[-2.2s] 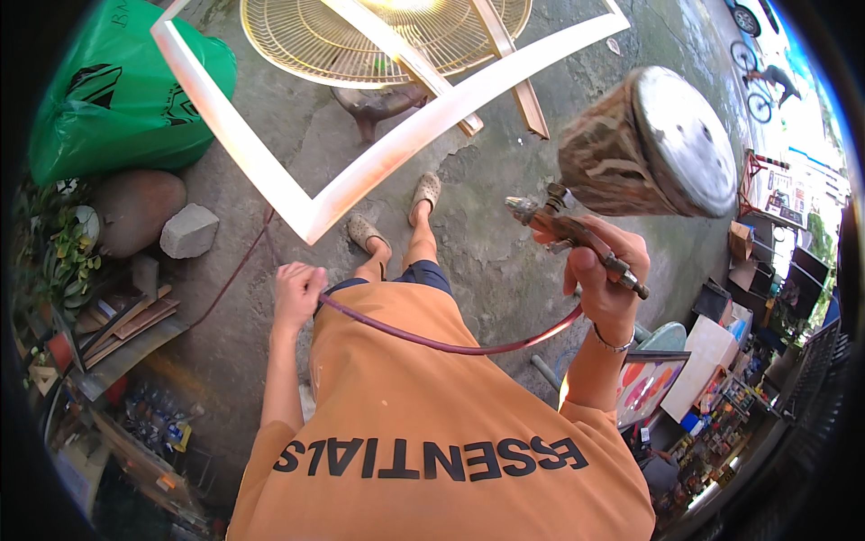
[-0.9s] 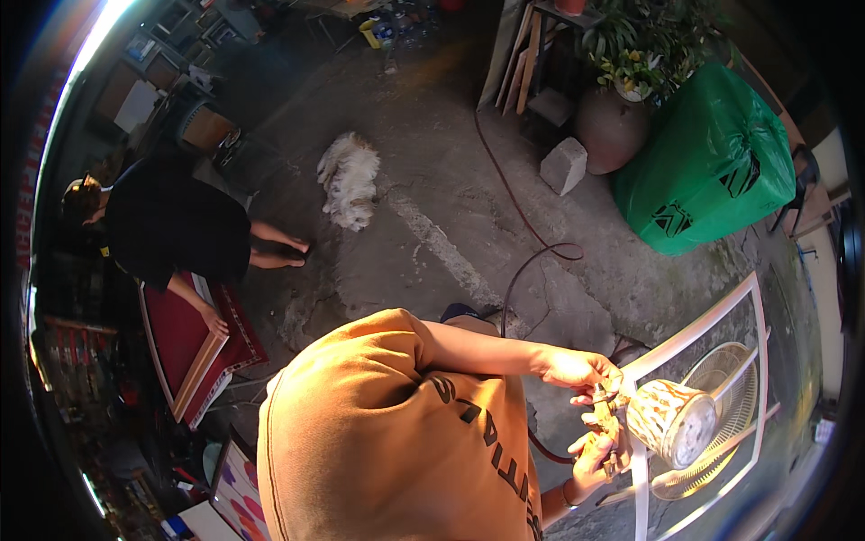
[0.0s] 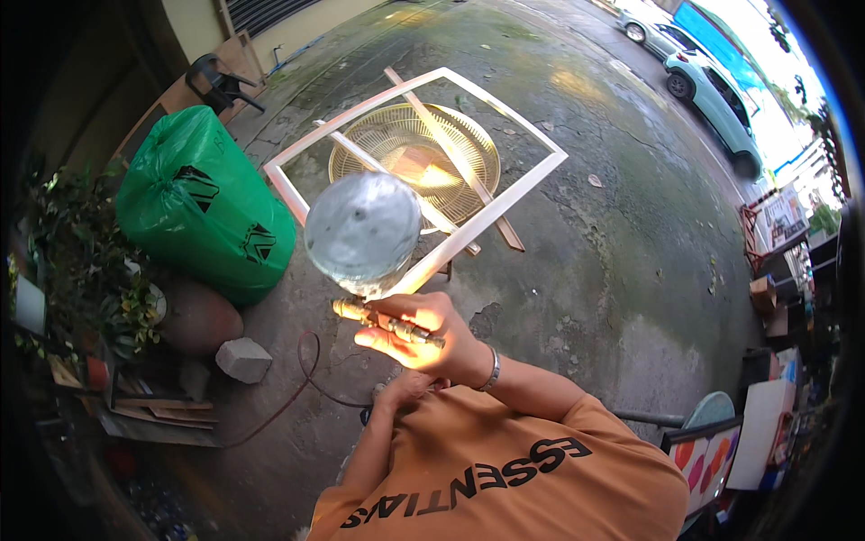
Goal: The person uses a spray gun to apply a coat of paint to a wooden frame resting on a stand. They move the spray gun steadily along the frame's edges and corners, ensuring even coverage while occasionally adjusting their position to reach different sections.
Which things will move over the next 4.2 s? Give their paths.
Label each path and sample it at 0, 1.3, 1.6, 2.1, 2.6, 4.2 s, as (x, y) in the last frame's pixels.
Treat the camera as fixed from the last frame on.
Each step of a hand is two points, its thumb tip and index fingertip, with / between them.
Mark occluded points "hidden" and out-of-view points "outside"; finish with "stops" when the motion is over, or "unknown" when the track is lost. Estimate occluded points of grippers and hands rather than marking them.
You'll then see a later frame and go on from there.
metal spray gun with paint cup: (368, 264) (523, 268) (537, 219) (545, 217) (502, 268) (534, 232)
red air hose: (314, 381) (363, 445) (376, 417) (385, 412) (366, 437) (385, 412)
left hand: (444, 370)/(446, 383) (268, 378)/(267, 396) (271, 378)/(269, 397) (274, 372)/(274, 391) (262, 373)/(264, 393) (271, 374)/(271, 394)
right hand: (363, 341)/(362, 312) (505, 299)/(505, 315) (520, 239)/(523, 257) (529, 235)/(530, 250) (486, 295)/(489, 316) (514, 245)/(514, 257)

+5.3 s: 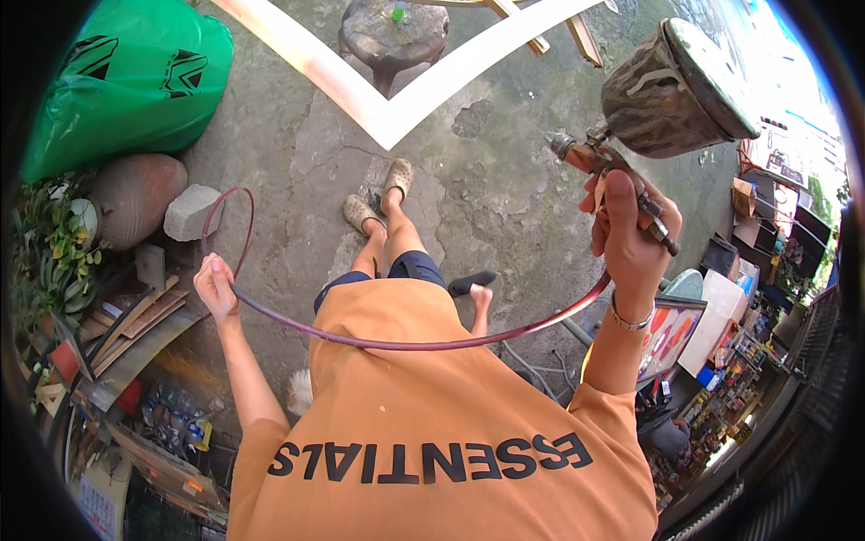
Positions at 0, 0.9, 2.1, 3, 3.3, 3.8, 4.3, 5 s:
metal spray gun with paint cup: (646, 128) (658, 126) (617, 134) (563, 167) (611, 109) (580, 148) (625, 125) (689, 56)
red air hose: (406, 346) (391, 347) (380, 343) (366, 348) (376, 343) (377, 337) (393, 324) (473, 263)
right hand: (608, 169)/(593, 186) (612, 156)/(602, 154) (560, 182)/(558, 183) (500, 246)/(512, 246) (551, 160)/(551, 162) (523, 224)/(528, 225) (573, 177)/(569, 183) (664, 66)/(649, 68)

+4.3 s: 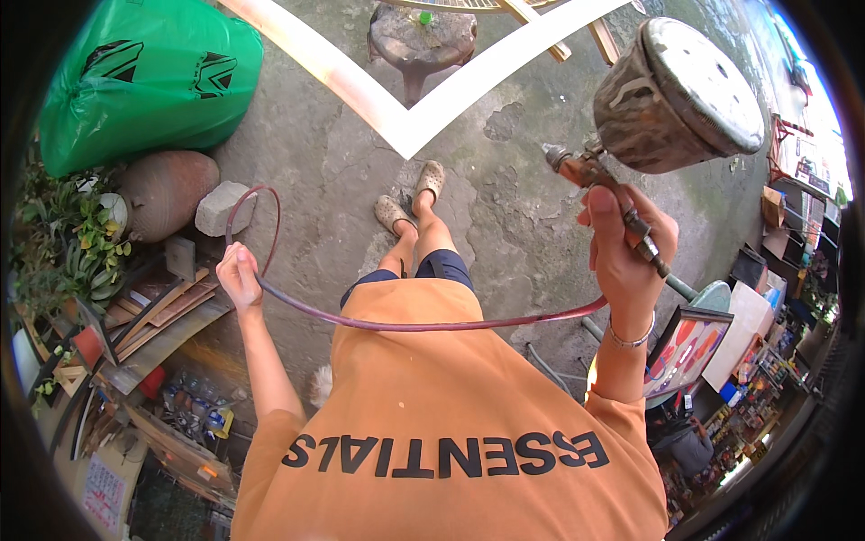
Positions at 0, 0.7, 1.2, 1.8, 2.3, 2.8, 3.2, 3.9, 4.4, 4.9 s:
metal spray gun with paint cup: (646, 135) (712, 61) (711, 90) (731, 50) (742, 23) (734, 31) (764, 60) (690, 244) (634, 319) (684, 284)
red air hose: (412, 327) (492, 273) (512, 272) (572, 218) (604, 146) (602, 222) (581, 197) (477, 293) (405, 309) (490, 285)
white wooden frame: (412, 38) (412, 38) (412, 38) (412, 38) (412, 38) (412, 38) (412, 38) outside outside outside
round fan grille turntable: (453, 4) (453, 4) (453, 4) (453, 4) (453, 4) (453, 4) (453, 4) outside outside outside
pale wooden slat: (530, 20) (530, 20) (530, 20) (530, 20) (530, 20) (530, 20) (530, 20) outside outside outside
brownish wooden slat: (603, 38) (603, 38) (603, 38) (603, 38) (603, 38) (603, 38) (603, 38) outside outside outside
left hand: (241, 247)/(249, 270) (253, 230)/(261, 258) (260, 214)/(267, 245) (281, 206)/(283, 243) (326, 210)/(321, 240) (333, 214)/(327, 244) (339, 211)/(330, 231) (301, 26)/(325, 15) (317, 7)/(356, 1) (383, 21)/(430, 21)
right hand: (592, 189)/(589, 194) (687, 72)/(673, 74) (686, 122)/(670, 124) (716, 57)/(694, 59) (727, 14)/(712, 14) (731, 36)/(710, 39) (748, 49)/(731, 47) (656, 258)/(626, 233) (582, 325)/(571, 281) (663, 285)/(634, 246)

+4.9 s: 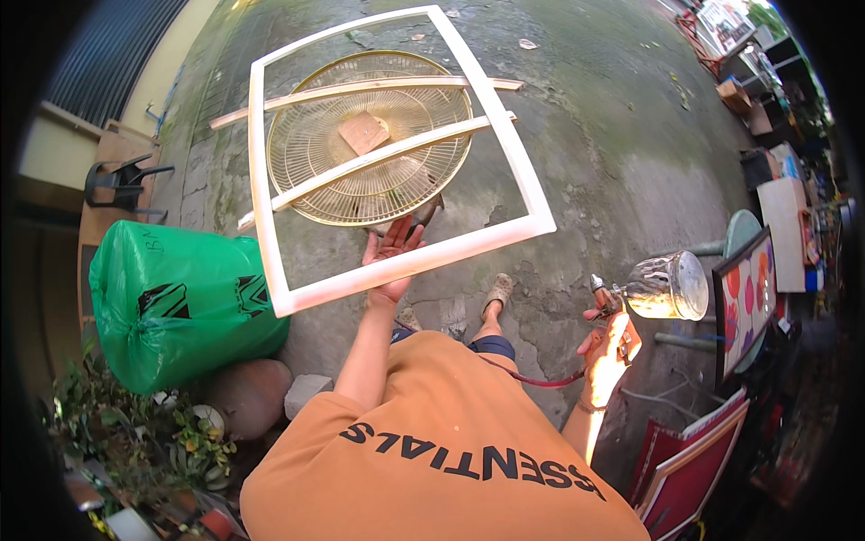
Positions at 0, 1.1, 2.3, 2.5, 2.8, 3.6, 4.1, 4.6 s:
metal spray gun with paint cup: (649, 295) (694, 191) (715, 130) (710, 143) (695, 130) (631, 95) (625, 97) (612, 138)
red air hose: (520, 379) (634, 295) (542, 334) (538, 337) (553, 340) (569, 312) (568, 316) (545, 343)
white wooden frame: (385, 151) (394, 176) stops
pale wooden slat: (376, 157) (361, 183) stops
brownish wooden slat: (365, 85) (253, 163) stops
left hand: (369, 233)/(398, 216) (555, 241)/(560, 248) (432, 328)/(424, 341) (414, 326)/(403, 342) (412, 331)/(407, 342) (407, 333)/(400, 329) (406, 339)/(406, 353) (389, 336)/(389, 359)
right hand: (627, 311)/(604, 294) (680, 210)/(667, 206) (707, 137)/(694, 138) (700, 147)/(687, 149) (683, 146)/(673, 152) (623, 114)/(617, 121) (616, 114)/(609, 123) (607, 176)/(600, 186)

